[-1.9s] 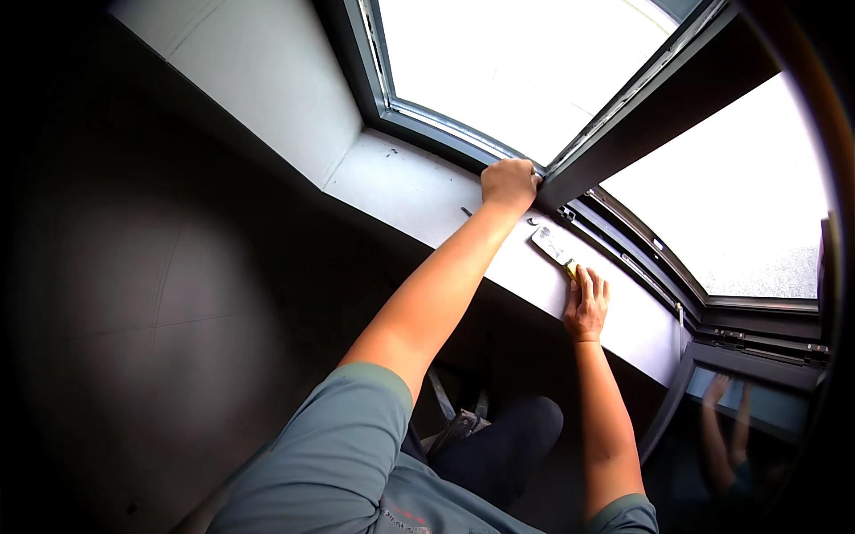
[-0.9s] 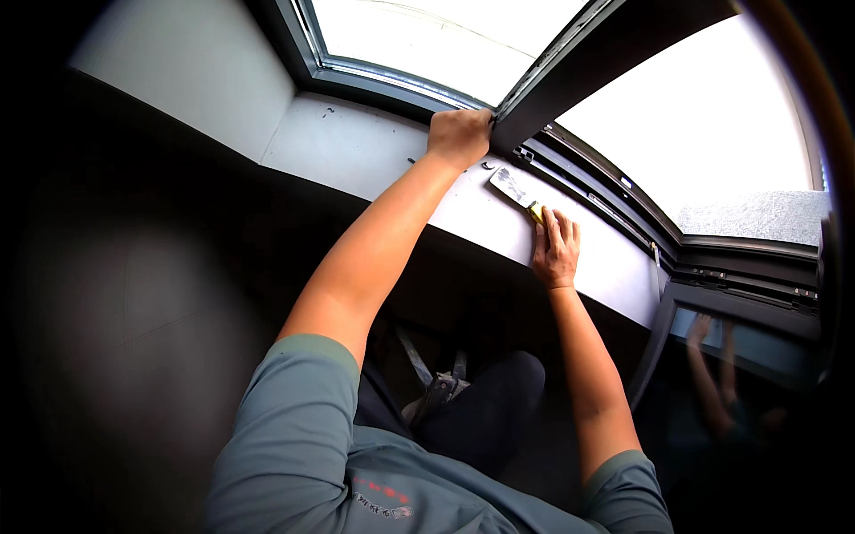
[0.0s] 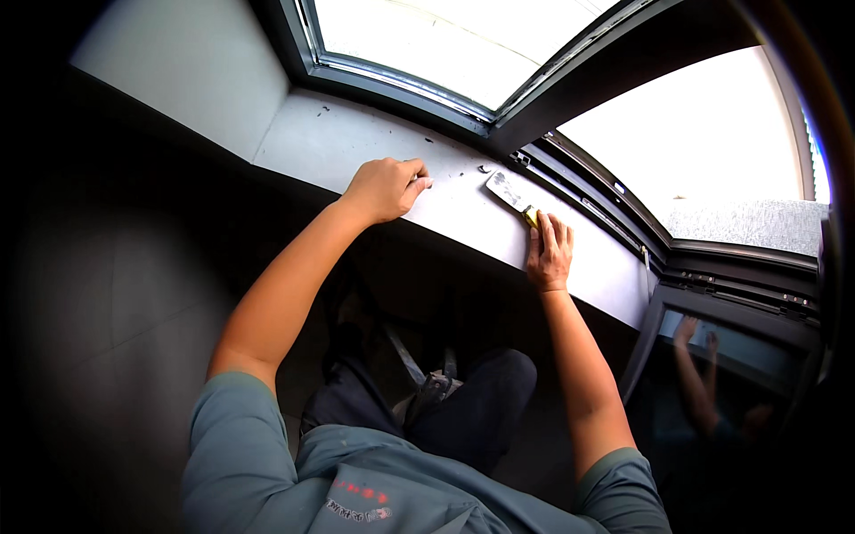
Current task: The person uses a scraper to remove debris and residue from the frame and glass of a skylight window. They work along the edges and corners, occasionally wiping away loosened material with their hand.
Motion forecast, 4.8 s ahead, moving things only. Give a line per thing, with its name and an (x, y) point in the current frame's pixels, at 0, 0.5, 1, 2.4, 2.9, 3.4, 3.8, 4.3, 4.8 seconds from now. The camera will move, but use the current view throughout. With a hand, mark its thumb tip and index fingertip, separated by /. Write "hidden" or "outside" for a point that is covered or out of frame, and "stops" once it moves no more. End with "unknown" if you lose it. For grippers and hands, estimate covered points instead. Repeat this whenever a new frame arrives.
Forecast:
yellow-handled metal scraper: (526, 211) (526, 210) (525, 212) (665, 35) hidden hidden hidden hidden hidden
small curled sealant scrap: (427, 184) (424, 213) stops
left hand: (425, 180)/(420, 179) (466, 133)/(461, 121) (466, 114)/(465, 120) (355, 141)/(350, 142) (361, 145)/(355, 144) (362, 150)/(355, 146) stops
right hand: (535, 230)/(540, 212) (534, 229)/(542, 212) (532, 230)/(541, 212) (634, 80)/(678, 41) unknown

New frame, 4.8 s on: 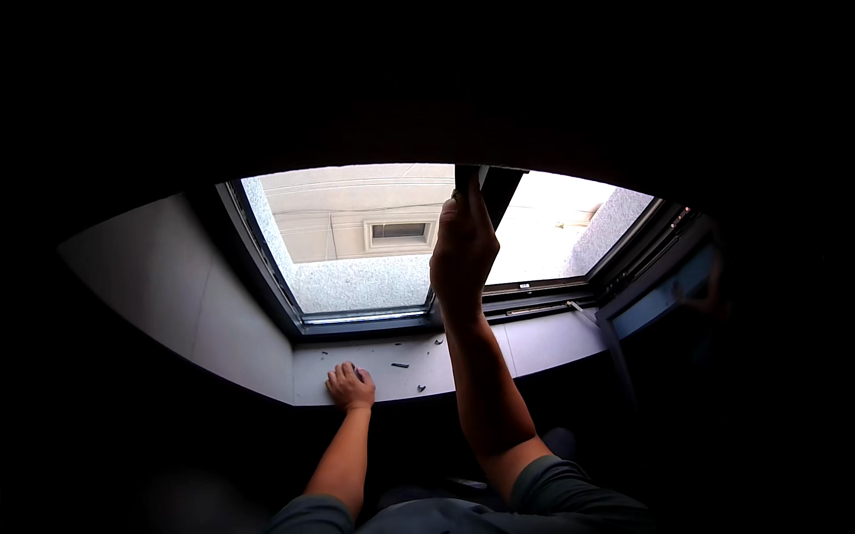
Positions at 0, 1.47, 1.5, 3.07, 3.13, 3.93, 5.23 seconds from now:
yellow-handled metal scraper: (466, 182) (588, 460) (588, 460) (499, 269) (482, 245) (455, 135) (309, 142)
left hand: (360, 369)/(352, 369) (474, 136)/(480, 151) (474, 131)/(478, 145) (189, 286)/(180, 264) (182, 283)/(172, 253) (180, 302)/(171, 267) (184, 316)/(170, 286)
right hand: (453, 205)/(466, 175) (581, 477)/(594, 457) (581, 479)/(594, 460) (519, 334)/(518, 294) (502, 287)/(495, 243) (476, 165)/(466, 127) (355, 165)/(320, 132)

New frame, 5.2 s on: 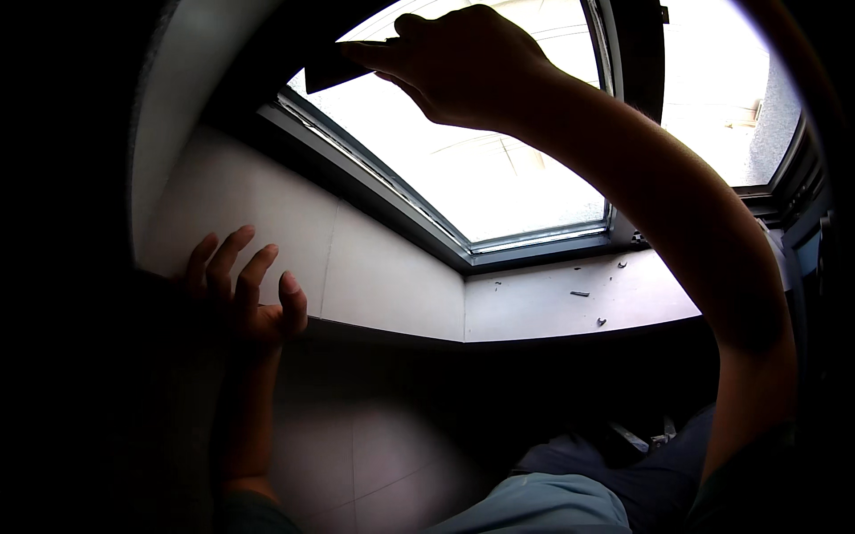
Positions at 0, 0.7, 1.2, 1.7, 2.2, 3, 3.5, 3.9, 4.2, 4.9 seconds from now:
yellow-handled metal scraper: (363, 59) (332, 78) (325, 78) (329, 82) (317, 80) (506, 14) (468, 6) (466, 15) (452, 24) (517, 195)
left hand: (289, 274)/(270, 249) (290, 271)/(273, 246) (293, 261)/(280, 244) (298, 266)/(282, 250) (290, 252)/(280, 241) (286, 267)/(273, 248) (290, 273)/(276, 250) stops
right hand: (432, 60)/(374, 44) (380, 86)/(326, 68) (367, 71)/(319, 59) (373, 68)/(337, 51) (349, 85)/(328, 68) (556, 63)/(526, 24) (562, 33)/(517, 6) (504, 59)/(477, 22) (492, 65)/(465, 23) (536, 209)/(522, 176)

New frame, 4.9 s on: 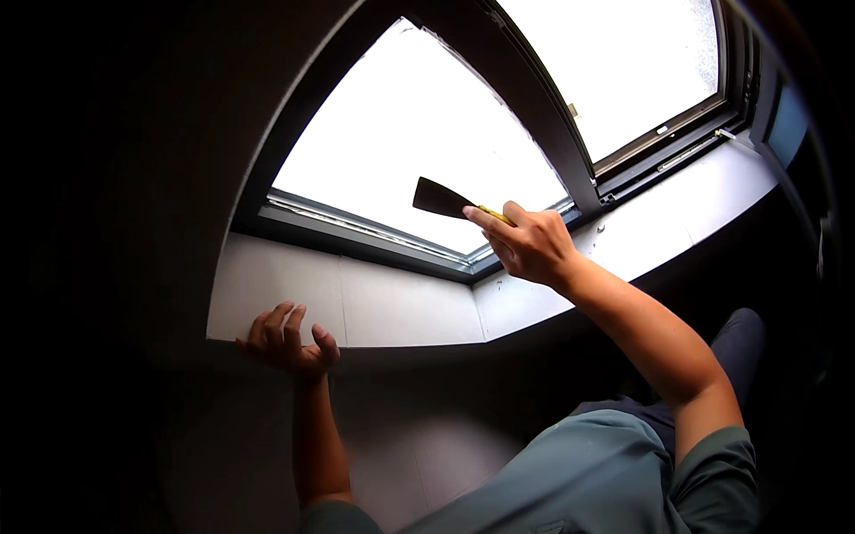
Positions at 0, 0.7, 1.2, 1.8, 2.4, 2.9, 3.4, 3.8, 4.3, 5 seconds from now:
yellow-handled metal scraper: (466, 208) (342, 121) (307, 177) (360, 95) (330, 118) (313, 140) (305, 151) (298, 158) (316, 166) (314, 198)
right hand: (485, 213)/(464, 193) (397, 119)/(392, 113) (350, 174)/(337, 165) (438, 86)/(396, 74) (380, 101)/(338, 116) (352, 125)/(329, 136) (338, 140)/(322, 141) (333, 159)/(303, 154) (358, 170)/(338, 152) (318, 212)/(335, 214)

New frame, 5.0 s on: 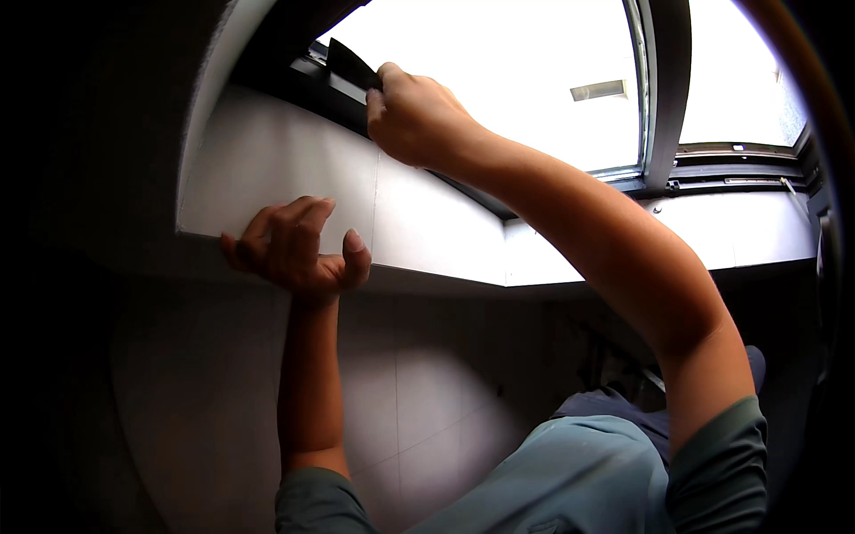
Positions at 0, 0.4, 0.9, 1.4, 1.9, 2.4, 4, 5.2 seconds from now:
yellow-handled metal scraper: (366, 76) (352, 65) (353, 46) (347, 51) (352, 47) (635, 244) (732, 413) (752, 370)
left hand: (350, 227)/(331, 201) (356, 237)/(333, 207) (359, 242)/(337, 211) (364, 246)/(339, 216) (353, 227)/(332, 209) (352, 212)/(334, 204) (607, 355)/(597, 355) (620, 370)/(615, 362)
right hand: (369, 93)/(385, 102) (362, 77)/(377, 92) (385, 65)/(394, 71) (355, 64)/(371, 74) (357, 52)/(366, 56) (634, 254)/(640, 263) (725, 425)/(725, 430) (746, 382)/(746, 381)

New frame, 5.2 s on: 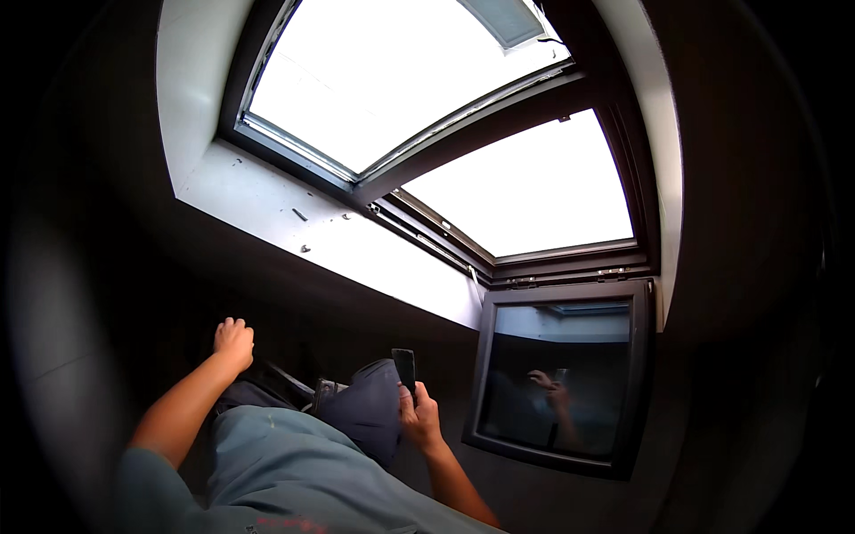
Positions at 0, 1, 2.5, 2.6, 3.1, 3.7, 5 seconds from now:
yellow-handled metal scraper: (409, 380) outside (463, 55) (477, 59) (526, 74) (543, 76) (562, 52)
left hand: (254, 346)/(250, 336) outside (444, 69)/(470, 52) (457, 80)/(479, 62) (514, 86)/(506, 81) (532, 87)/(520, 85) (535, 89)/(526, 89)
right hand: (403, 388)/(401, 388) (572, 107)/(587, 73) (503, 241)/(498, 197) (496, 251)/(490, 218) (503, 171)/(509, 135) (459, 129)/(489, 101) (455, 130)/(470, 105)

